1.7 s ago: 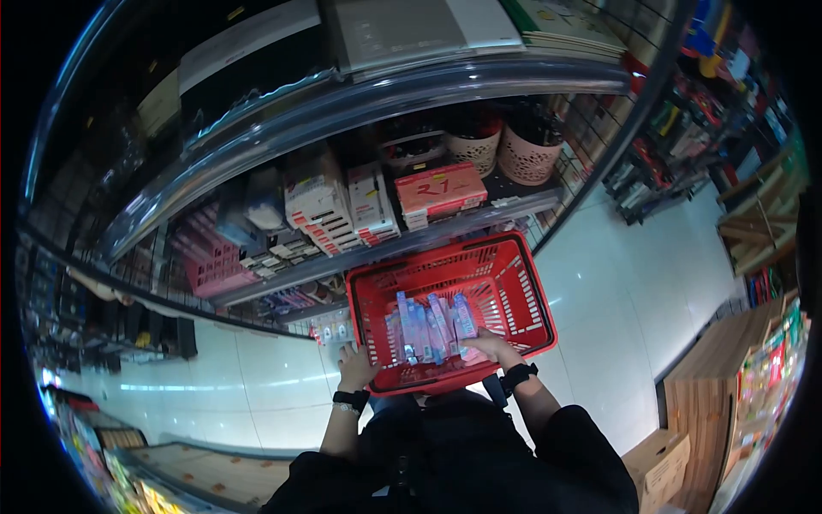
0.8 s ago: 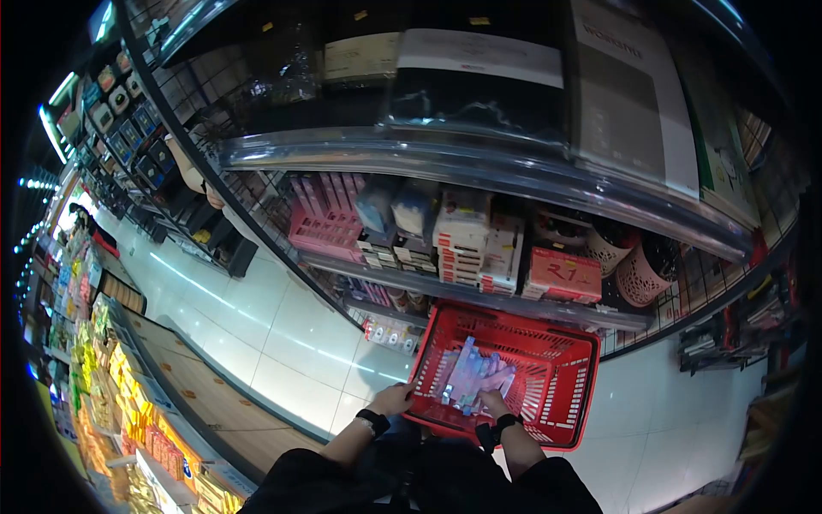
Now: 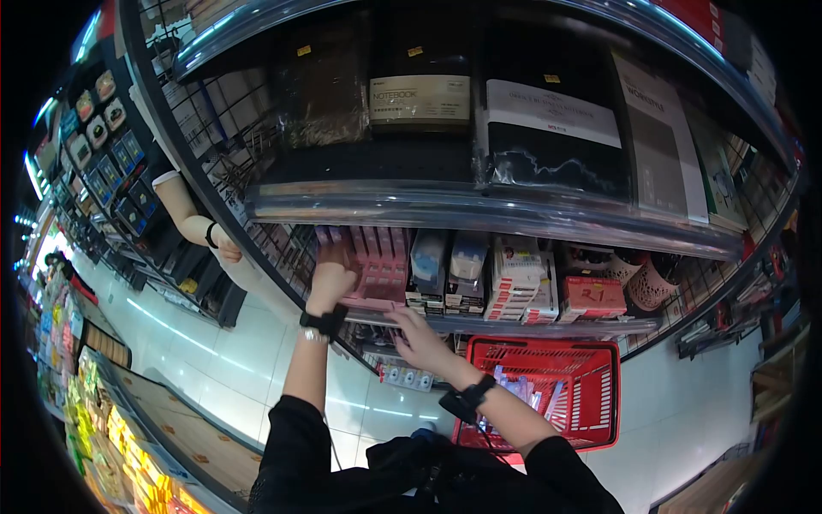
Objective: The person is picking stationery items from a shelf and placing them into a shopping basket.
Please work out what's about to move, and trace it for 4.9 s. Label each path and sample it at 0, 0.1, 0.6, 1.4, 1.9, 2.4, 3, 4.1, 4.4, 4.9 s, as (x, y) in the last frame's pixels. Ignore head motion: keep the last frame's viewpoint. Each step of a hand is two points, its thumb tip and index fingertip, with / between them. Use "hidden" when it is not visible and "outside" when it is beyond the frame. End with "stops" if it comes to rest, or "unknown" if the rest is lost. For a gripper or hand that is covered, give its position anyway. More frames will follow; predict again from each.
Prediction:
slim pink and blue pen box: hidden hidden hidden hidden (384, 339) (505, 405) (507, 402) (483, 408) (483, 408) hidden
left hand: (354, 260)/(349, 248) (351, 240)/(340, 222) (348, 227)/(343, 212) (344, 211)/(339, 204) (363, 317)/(354, 320) (516, 391)/(506, 376) (513, 404)/(513, 392) (448, 387)/(448, 381) (385, 361)/(385, 354) (342, 275)/(325, 250)
right hand: (398, 340)/(388, 315) (382, 332)/(372, 300) (390, 324)/(384, 294) (388, 324)/(385, 297) (466, 414)/(465, 409) (551, 455)/(562, 443) (555, 465)/(560, 445) (535, 431)/(534, 421) (504, 417)/(500, 410) (383, 336)/(373, 313)

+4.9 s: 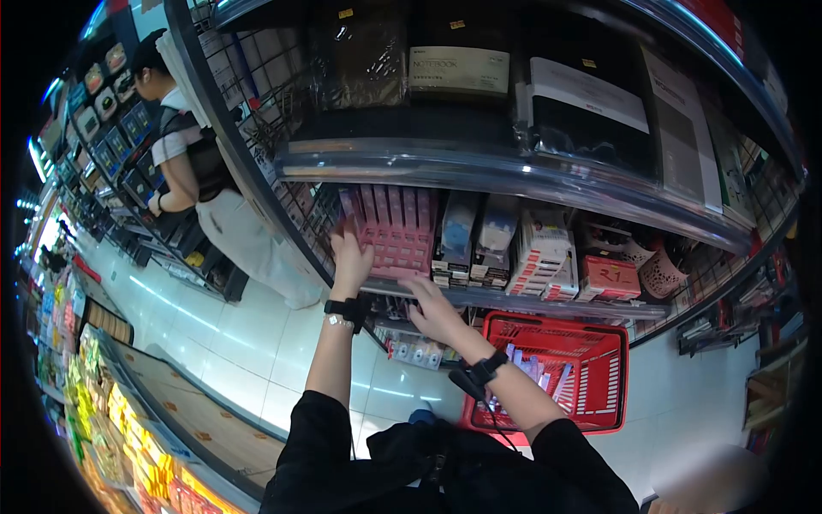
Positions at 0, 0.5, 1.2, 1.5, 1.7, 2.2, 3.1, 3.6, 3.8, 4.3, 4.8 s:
slim pink and blue pen box: hidden hidden (367, 216) (359, 279) (404, 321) (502, 376) (561, 390) (555, 390) (551, 392) (541, 393) (541, 393)
left hand: (368, 242)/(351, 216) (357, 201)/(350, 191) (358, 207)/(346, 191) (332, 271)/(318, 257) (383, 301)/(367, 284) (492, 352)/(489, 340) (499, 431)/(492, 418) (493, 432)/(489, 420) (493, 432)/(488, 419) (493, 434)/(489, 422) (494, 426)/(489, 421)
right hand: (410, 304)/(402, 279) (393, 275)/(389, 256) (392, 283)/(395, 267) (404, 327)/(397, 310) (445, 378)/(454, 346) (523, 405)/(533, 393) (571, 393)/(566, 399) (553, 402)/(552, 405) (555, 404)/(554, 406) (544, 412)/(545, 415) (544, 426)/(546, 423)

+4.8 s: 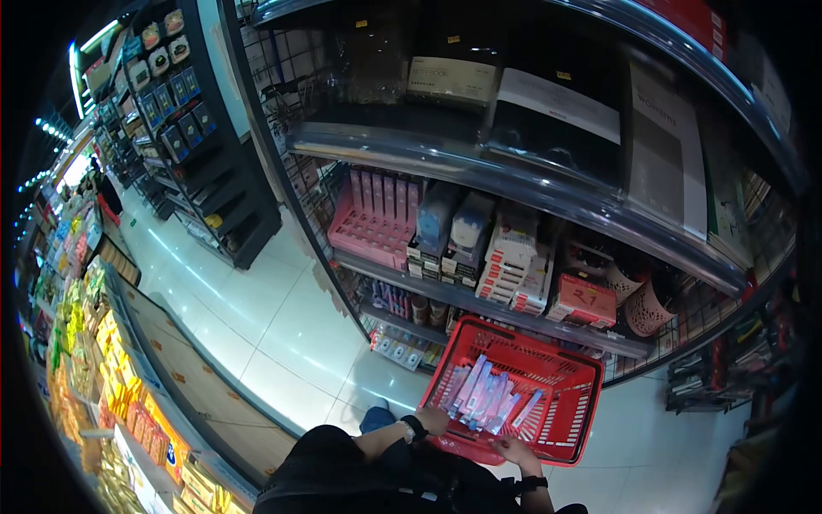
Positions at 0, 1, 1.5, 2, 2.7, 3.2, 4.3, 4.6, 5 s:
left hand: (441, 426)/(439, 421) (371, 263)/(370, 240) (366, 266)/(367, 238) (388, 245)/(382, 224) (394, 252)/(392, 233) (399, 248)/(398, 224) (404, 252)/(403, 234) stops
right hand: (494, 441)/(499, 440) (461, 429)/(463, 427) (462, 422)/(470, 422) (398, 246)/(400, 242) (384, 165)/(388, 159) (394, 164)/(401, 163) (420, 167)/(428, 166) (407, 166)/(415, 164) (385, 165)/(395, 163)

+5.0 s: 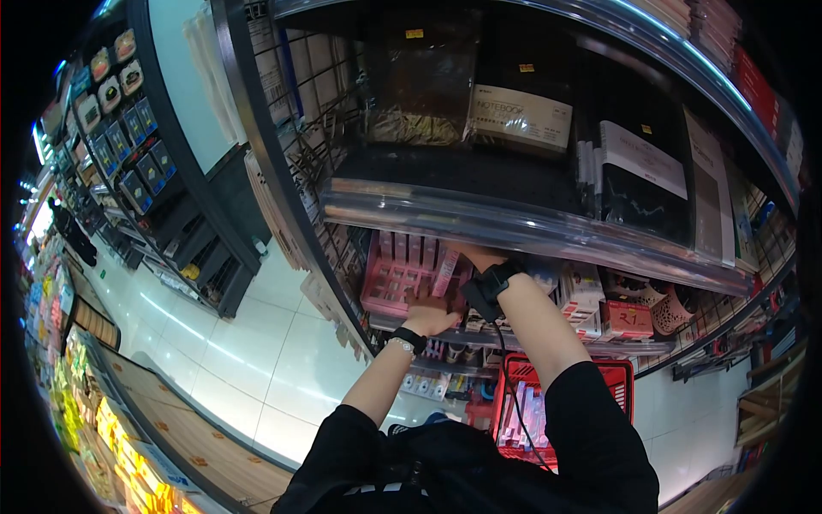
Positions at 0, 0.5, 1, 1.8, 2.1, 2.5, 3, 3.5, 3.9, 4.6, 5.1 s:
pair of pink and blue pen boxes: (446, 272) (445, 272) (458, 277) (452, 275) (442, 298) (465, 380) (496, 421) (474, 432) (507, 437) (504, 460) (578, 452)
left hand: (460, 309)/(449, 293) (462, 309)/(449, 294) (463, 311)/(446, 277) (450, 295)/(446, 275) (386, 271)/(407, 266) (461, 407)/(489, 393) (483, 443)/(491, 429) (456, 450)/(456, 434) (489, 457)/(502, 440) (509, 421)/(509, 429) (511, 421)/(495, 406)
right hand: (438, 218)/(444, 212) (443, 217)/(448, 212) (450, 212)/(455, 203) (471, 220)/(476, 206) (441, 258)/(445, 234) (459, 350)/(463, 334) (512, 414)/(519, 403) (491, 421)/(495, 417) (522, 428)/(536, 421) (520, 475)/(516, 477) (589, 464)/(577, 472)

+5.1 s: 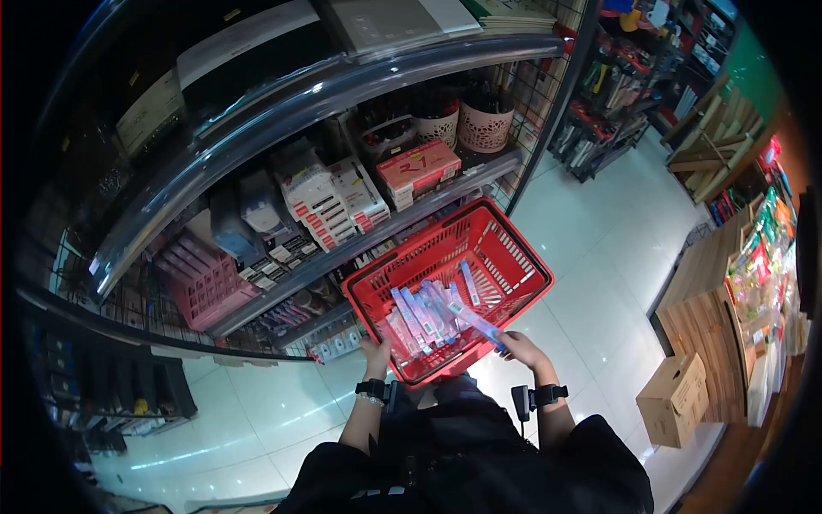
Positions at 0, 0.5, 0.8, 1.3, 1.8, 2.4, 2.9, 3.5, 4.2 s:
pair of pink and blue pen boxes: (478, 323) (450, 299) (433, 306) (420, 311) (413, 317) (413, 317) (413, 317) hidden hidden
left hand: (388, 334)/(369, 329) (410, 346)/(376, 346) (408, 355)/(383, 349) (411, 356)/(378, 350) (412, 354)/(380, 350) (357, 354)/(360, 349) (225, 312)/(206, 297) (244, 299)/(213, 268) (244, 296)/(217, 268)
right hand: (495, 330)/(496, 341) (458, 297)/(466, 308) (433, 309)/(441, 315) (428, 331)/(439, 316) (430, 332)/(437, 334) (391, 364)/(400, 359) (391, 361)/(401, 357) (195, 288)/(197, 280) unknown

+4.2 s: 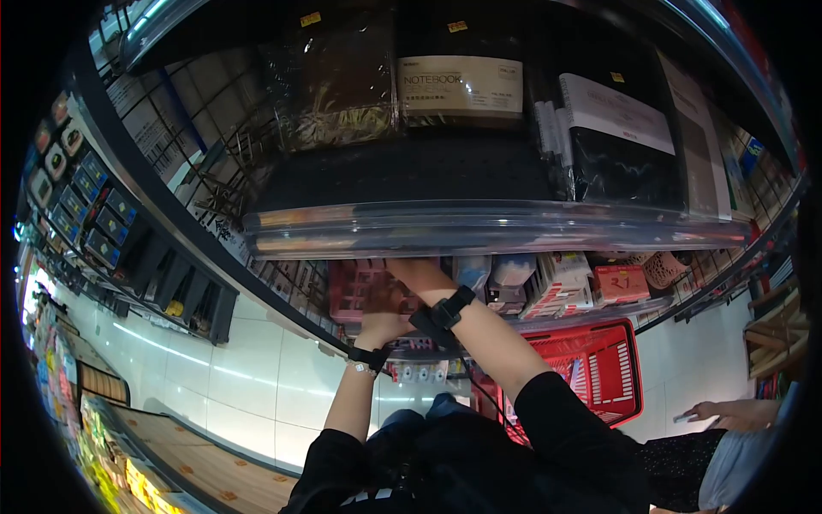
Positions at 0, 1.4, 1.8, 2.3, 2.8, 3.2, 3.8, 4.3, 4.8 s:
left hand: (421, 320)/(404, 277) (417, 325)/(405, 279) (418, 317)/(403, 277) (418, 320)/(405, 278) (422, 321)/(411, 281) (422, 317)/(406, 283) (410, 307)/(399, 274) (410, 305)/(400, 272) (366, 301)/(373, 295)

